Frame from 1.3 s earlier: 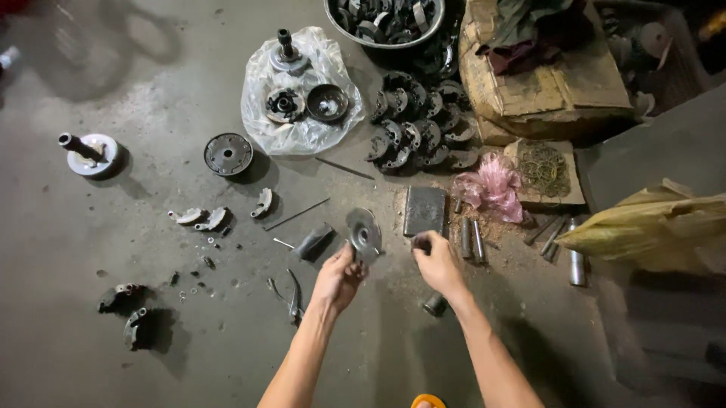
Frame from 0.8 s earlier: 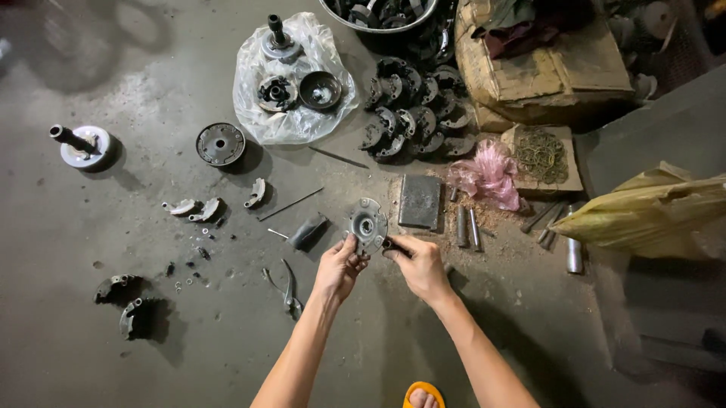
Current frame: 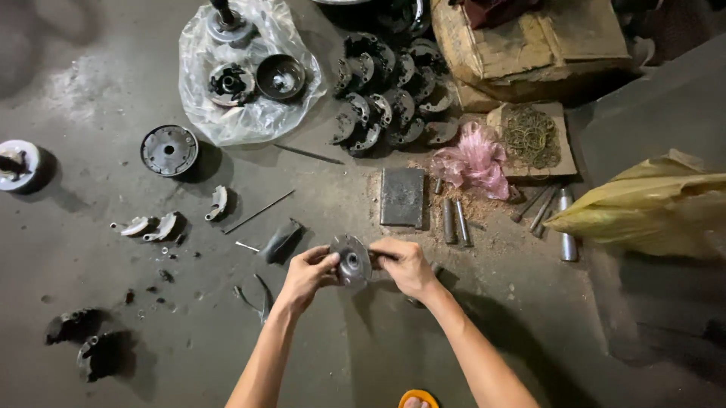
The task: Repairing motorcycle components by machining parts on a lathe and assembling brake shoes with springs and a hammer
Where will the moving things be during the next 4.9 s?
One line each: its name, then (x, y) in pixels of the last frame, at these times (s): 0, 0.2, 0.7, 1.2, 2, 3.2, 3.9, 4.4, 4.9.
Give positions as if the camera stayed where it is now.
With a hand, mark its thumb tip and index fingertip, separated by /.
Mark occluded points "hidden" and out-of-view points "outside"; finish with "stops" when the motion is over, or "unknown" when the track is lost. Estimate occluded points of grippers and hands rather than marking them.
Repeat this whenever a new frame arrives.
round metal clutch plate: (352, 262) (372, 229) (379, 210) (373, 213) (367, 213) (360, 215) (354, 216) stops
hammer with cylindrical steel head: (420, 295) (420, 295) hidden hidden (421, 206) (395, 195) (489, 147) (433, 157) (429, 165)
rectangular steel block: (403, 197) (403, 197) (403, 197) (393, 191) (379, 180) stops
left hand: (340, 255)/(330, 249) (356, 228)/(345, 226) (358, 206)/(351, 207) (354, 210)/(348, 211) (355, 209)/(347, 213) (350, 209)/(339, 215) (343, 213)/(332, 219) stops
right hand: (379, 258)/(368, 250) (399, 220)/(385, 211) (379, 241)/(419, 214) (381, 234)/(407, 202) (415, 229)/(414, 237) (389, 218)/(403, 214) (459, 180)/(452, 180) (423, 199)/(425, 207) (420, 204)/(418, 211)

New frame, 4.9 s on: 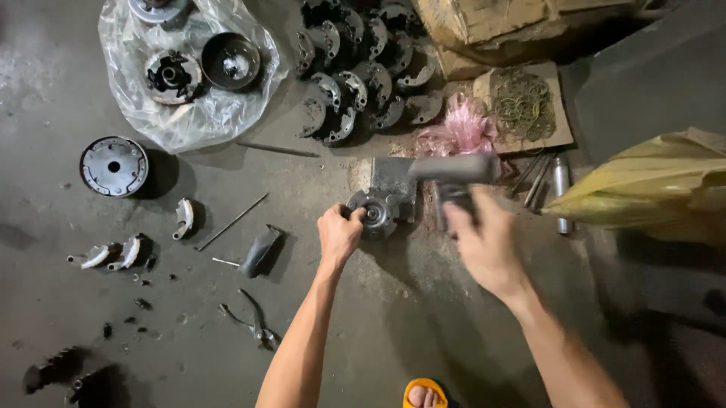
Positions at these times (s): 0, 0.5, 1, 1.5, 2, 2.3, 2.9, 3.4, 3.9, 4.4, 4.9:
round metal clutch plate: (373, 213) (376, 211) (378, 210) (376, 220) (359, 210) (368, 216) (377, 207) stops
hammer with cylindrical steel head: (454, 170) (444, 185) (414, 263) (410, 267) (410, 267) (410, 267) (401, 269) (415, 241) (511, 212) (545, 217) (532, 215)
left hand: (362, 213)/(353, 221) (365, 212)/(355, 219) (365, 211)/(353, 216) (364, 217)/(360, 229) (345, 219)/(344, 228) (353, 226)/(352, 236) (362, 203)/(355, 203) (363, 204)/(354, 208) stops
right hand: (445, 209)/(443, 216) (436, 221)/(442, 226) (421, 285)/(429, 273) (404, 212)/(389, 198) (386, 239)/(383, 227) (380, 236)/(376, 227) (417, 252)/(423, 238) (420, 270)/(420, 258) (452, 225)/(445, 242) (471, 216)/(460, 201) (472, 222)/(458, 227)

